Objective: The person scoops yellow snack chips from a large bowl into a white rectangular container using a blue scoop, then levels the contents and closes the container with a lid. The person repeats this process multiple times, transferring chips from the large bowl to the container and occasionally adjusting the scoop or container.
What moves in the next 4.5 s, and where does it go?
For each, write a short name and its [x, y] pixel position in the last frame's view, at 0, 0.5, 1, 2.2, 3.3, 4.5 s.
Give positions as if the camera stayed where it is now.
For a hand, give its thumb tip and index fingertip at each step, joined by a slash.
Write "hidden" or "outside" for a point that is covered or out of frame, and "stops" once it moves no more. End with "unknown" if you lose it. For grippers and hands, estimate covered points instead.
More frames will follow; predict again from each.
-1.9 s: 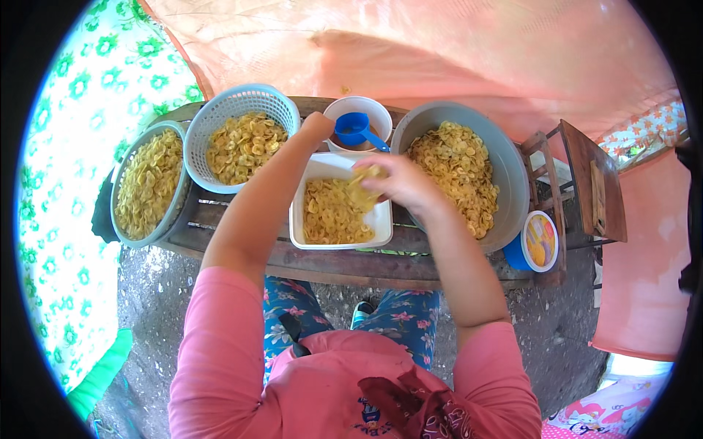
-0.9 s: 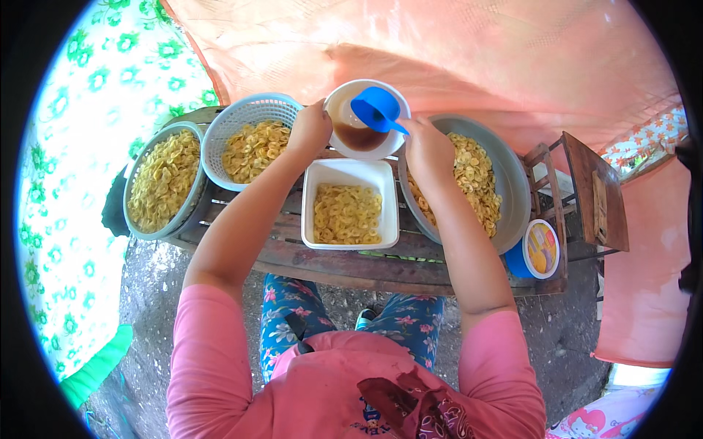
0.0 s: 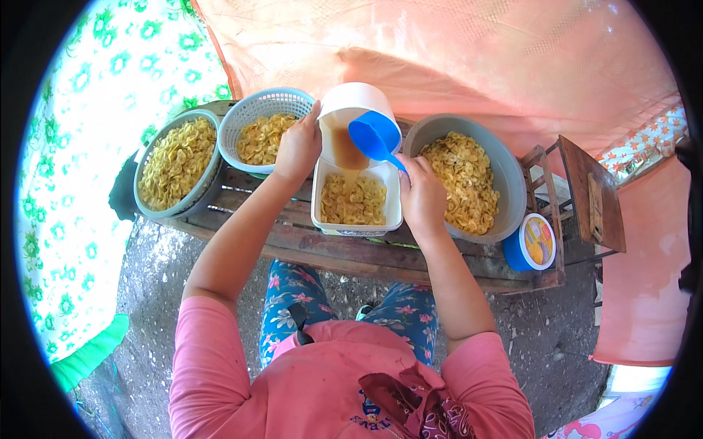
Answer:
white rectangular container: [356, 199] [356, 199] [356, 199] [359, 194] [365, 183] [354, 201]
round white syrup tub: [357, 125] [358, 123] [361, 122] [374, 122] [368, 119] [368, 119]
left hand: [315, 125]/[318, 102] [318, 118]/[318, 102] [320, 117]/[323, 98] [352, 126]/[353, 131] [319, 197]/[317, 176] [314, 223]/[311, 200]
right hand: [402, 172]/[398, 158] [400, 161]/[403, 144] [401, 155]/[396, 140] [383, 215]/[391, 193] [410, 206]/[419, 176] [399, 224]/[405, 198]

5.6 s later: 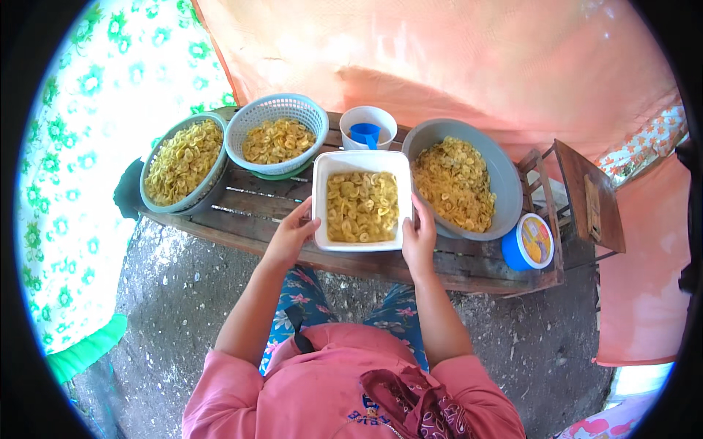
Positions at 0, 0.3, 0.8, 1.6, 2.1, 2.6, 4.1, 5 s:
white rectangular container: [362, 201] [364, 199] [360, 195] [365, 182] [367, 175] [365, 186] [354, 193] [357, 188]
left hand: [319, 219]/[317, 198] [317, 219]/[316, 196] [313, 216]/[309, 194] [318, 203]/[315, 180] [317, 194]/[314, 173] [319, 202]/[315, 182] [311, 207]/[305, 186] [310, 208]/[308, 185]
right hand: [407, 218]/[414, 193] [408, 220]/[416, 198] [408, 215]/[414, 193] [409, 205]/[415, 182] [411, 201]/[423, 178] [408, 209]/[417, 185] [398, 209]/[403, 185] [403, 213]/[410, 188]

